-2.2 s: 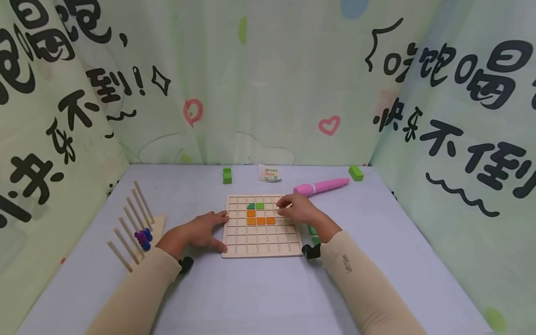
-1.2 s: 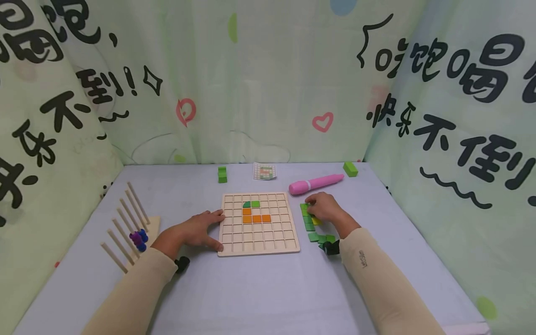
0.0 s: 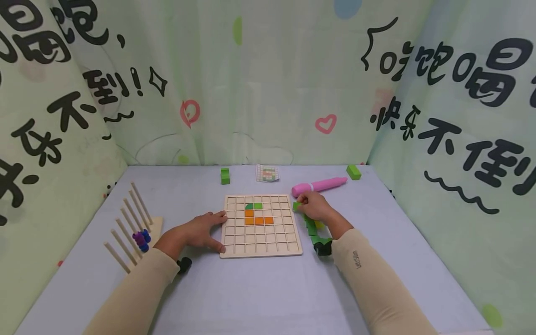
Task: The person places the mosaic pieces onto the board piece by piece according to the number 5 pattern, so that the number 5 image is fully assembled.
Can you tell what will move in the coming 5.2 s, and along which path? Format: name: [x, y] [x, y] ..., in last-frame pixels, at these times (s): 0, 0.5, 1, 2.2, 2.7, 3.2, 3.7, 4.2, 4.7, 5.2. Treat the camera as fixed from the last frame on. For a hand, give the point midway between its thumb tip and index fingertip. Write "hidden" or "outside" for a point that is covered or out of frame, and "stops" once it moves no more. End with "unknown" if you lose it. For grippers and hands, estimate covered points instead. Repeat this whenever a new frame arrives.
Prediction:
light green square tile: [296, 207] [280, 204] [267, 204] stops
light green square tile: [309, 216] [309, 216] [309, 216] [309, 216] [309, 216] [309, 216] [308, 217] [308, 217] [305, 213] [291, 209]
right hand: [305, 205] [288, 203] [276, 201] [275, 203] [291, 204] [312, 211] [315, 215] [315, 216] [312, 211] [298, 207]

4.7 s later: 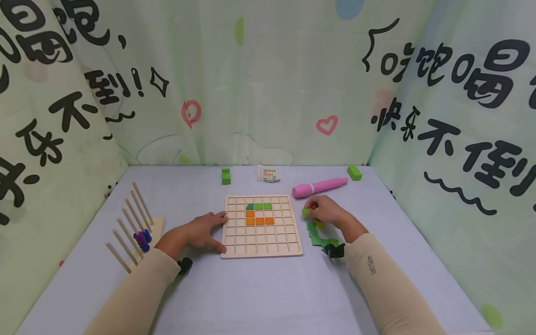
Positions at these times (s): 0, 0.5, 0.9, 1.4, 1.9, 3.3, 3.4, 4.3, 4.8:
light green square tile: [306, 213] [292, 209] [282, 207] [276, 205] stops
right hand: [312, 211] [299, 207] [290, 205] [284, 202] [284, 203] [319, 219] [322, 221] stops

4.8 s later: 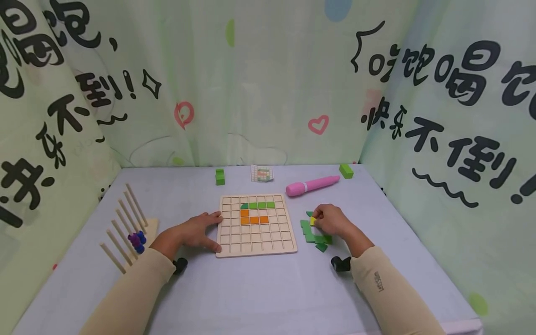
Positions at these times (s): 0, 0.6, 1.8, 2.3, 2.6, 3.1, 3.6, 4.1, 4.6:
yellow rounded tile: [312, 221] [284, 217] [271, 219] stops
right hand: [319, 218] [293, 214] [279, 216] [279, 217] [283, 215] [308, 215] [318, 215] [311, 221] [313, 222]

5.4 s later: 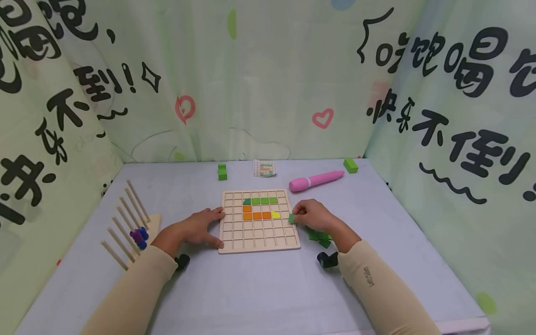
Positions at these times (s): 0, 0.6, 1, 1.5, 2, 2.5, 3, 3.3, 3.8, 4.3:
green square tile: [292, 219] [278, 222] stops
green square tile: [310, 230] [310, 230] [310, 230] [310, 230] [310, 230] [310, 230] [310, 227] [310, 227] [311, 227] [295, 227]
right hand: [301, 215] [286, 218] [285, 219] [284, 220] [286, 217] [308, 219] [317, 227] [318, 226] [317, 226] [303, 224]

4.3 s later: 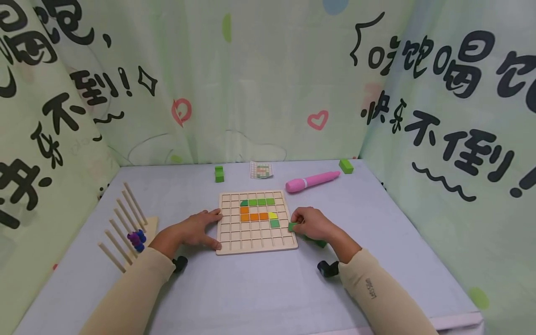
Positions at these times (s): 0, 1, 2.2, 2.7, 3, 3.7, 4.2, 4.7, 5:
green square tile: [292, 227] [275, 231] stops
dark green rounded tile: [310, 209] [310, 209] [310, 209] [310, 209] [309, 208] [304, 210] [287, 223] [276, 238] [275, 241]
right hand: [300, 224] [284, 228] [293, 219] [317, 207] [318, 207] [312, 208] [295, 220] [284, 235] [283, 237]

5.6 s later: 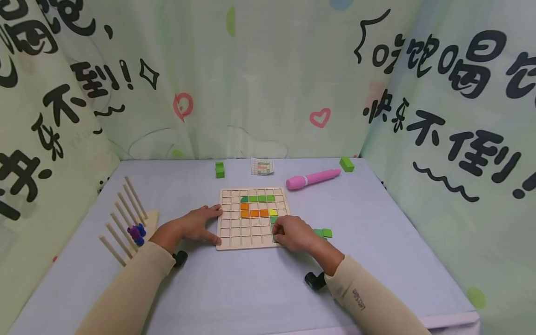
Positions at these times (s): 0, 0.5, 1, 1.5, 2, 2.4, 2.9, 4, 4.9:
green square tile: [309, 233] [309, 233] [309, 233] [309, 232] [305, 231] [285, 232] [268, 235] stops
right hand: [282, 235] [311, 221] [318, 230] [316, 231] [313, 229] [295, 229] [277, 232] [274, 234] [317, 227]

